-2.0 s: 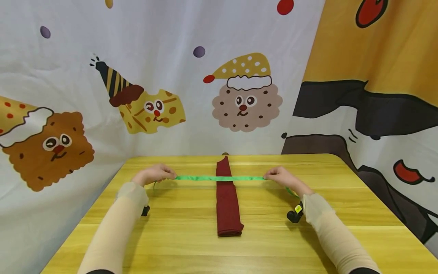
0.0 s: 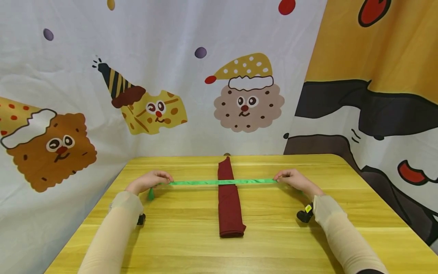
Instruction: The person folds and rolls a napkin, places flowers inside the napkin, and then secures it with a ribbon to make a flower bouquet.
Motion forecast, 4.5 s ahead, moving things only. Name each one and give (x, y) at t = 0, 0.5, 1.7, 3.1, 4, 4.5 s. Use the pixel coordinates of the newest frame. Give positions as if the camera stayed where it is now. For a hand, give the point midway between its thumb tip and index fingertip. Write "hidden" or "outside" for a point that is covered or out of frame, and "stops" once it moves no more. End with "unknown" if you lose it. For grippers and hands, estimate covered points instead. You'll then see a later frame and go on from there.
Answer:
green satin ribbon: (224, 182) (224, 179) (225, 167) (226, 151) stops
left hand: (172, 182) (172, 180) (177, 169) (184, 150) (186, 153) (187, 154)
right hand: (277, 180) (277, 178) (273, 164) (269, 151) (268, 153) (268, 154)

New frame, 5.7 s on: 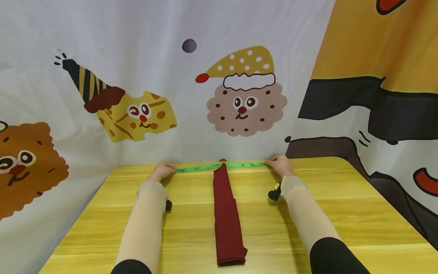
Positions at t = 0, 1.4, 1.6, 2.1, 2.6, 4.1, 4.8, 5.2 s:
green satin ribbon: (227, 165) (228, 169) (228, 169) (229, 172) (229, 172) (230, 174) (231, 181) (231, 186)
left hand: (177, 170) (165, 175) (167, 176) (166, 180) (166, 180) (163, 181) (157, 187) (156, 191)
right hand: (270, 164) (277, 168) (279, 166) (283, 167) (284, 170) (288, 173) (292, 180) (294, 184)

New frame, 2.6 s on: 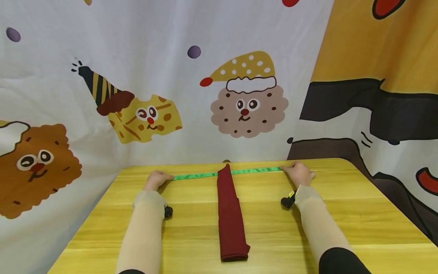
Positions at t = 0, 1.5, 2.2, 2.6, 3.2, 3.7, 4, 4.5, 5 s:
green satin ribbon: (233, 172) (233, 175) (234, 181) (235, 185) (236, 189) (237, 194) (237, 195) (238, 199) (238, 199)
left hand: (171, 180) (169, 181) (163, 187) (163, 190) (162, 195) (161, 202) (159, 205) stops
right hand: (287, 170) (291, 173) (294, 181) (296, 184) (297, 188) (301, 193) (302, 195) stops

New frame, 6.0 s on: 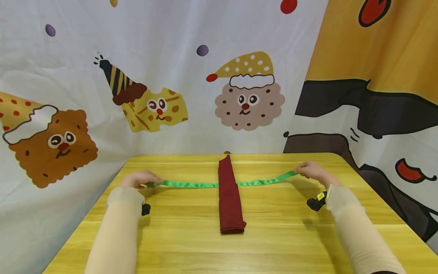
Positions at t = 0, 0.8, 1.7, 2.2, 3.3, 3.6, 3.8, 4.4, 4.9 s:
green satin ribbon: (237, 184) (238, 185) (240, 184) (239, 184) (239, 183) (236, 183) (233, 183) (230, 180) (230, 179)
left hand: (163, 182) (195, 173) (217, 178) (220, 177) (222, 176) (221, 176) (222, 178) (223, 182) (224, 181)
right hand: (298, 173) (256, 168) (238, 176) (240, 176) (237, 177) (234, 180) (231, 181) (228, 178) (228, 176)

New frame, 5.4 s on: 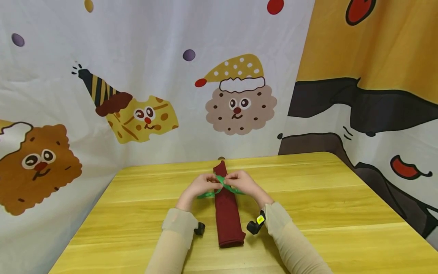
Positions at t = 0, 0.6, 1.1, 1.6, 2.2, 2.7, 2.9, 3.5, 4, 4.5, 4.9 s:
left hand: (222, 185) (218, 177) (204, 171) (189, 170) (169, 171) (163, 178) (162, 184) (162, 196) (162, 202) (160, 193) (186, 175)
right hand: (224, 182) (228, 176) (241, 167) (250, 163) (262, 162) (270, 169) (273, 173) (277, 178) (276, 179) (276, 177) (251, 169)

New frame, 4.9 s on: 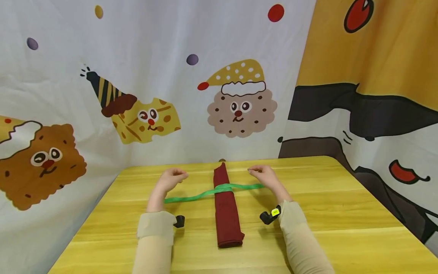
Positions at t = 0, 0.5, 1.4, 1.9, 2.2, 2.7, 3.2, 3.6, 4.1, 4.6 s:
left hand: (188, 176) (210, 183) (215, 193) (216, 195) (213, 195) (218, 190) stops
right hand: (251, 171) (236, 181) (234, 185) (233, 185) (232, 184) (229, 186) stops

